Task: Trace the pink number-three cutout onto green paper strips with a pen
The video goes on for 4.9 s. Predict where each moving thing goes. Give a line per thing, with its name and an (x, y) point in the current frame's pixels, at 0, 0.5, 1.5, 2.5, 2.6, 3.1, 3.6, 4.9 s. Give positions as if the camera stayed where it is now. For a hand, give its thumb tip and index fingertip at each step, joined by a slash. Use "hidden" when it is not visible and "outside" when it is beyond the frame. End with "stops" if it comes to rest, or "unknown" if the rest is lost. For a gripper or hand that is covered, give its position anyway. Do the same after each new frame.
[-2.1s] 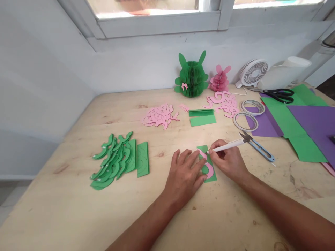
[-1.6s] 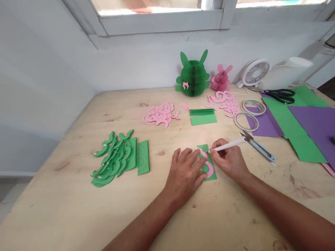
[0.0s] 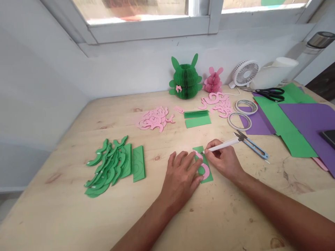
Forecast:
white pen: (222, 145) (221, 146) (220, 147) (221, 146) (221, 146) (224, 142) (231, 150) (227, 152)

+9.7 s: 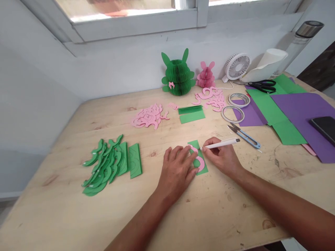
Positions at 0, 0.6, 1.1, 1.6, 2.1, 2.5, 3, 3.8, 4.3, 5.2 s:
white pen: (220, 144) (222, 144) (222, 144) (222, 145) (221, 144) (220, 145) (221, 145) (217, 155) (220, 152) (222, 145)
right hand: (204, 150)/(205, 150) (205, 150)/(206, 150) (205, 150)/(205, 152) (204, 151)/(205, 152) (204, 151)/(205, 153) (204, 152)/(205, 153) (204, 152)/(205, 153) (202, 153)/(196, 151) (203, 151)/(198, 150) (204, 151)/(205, 152)

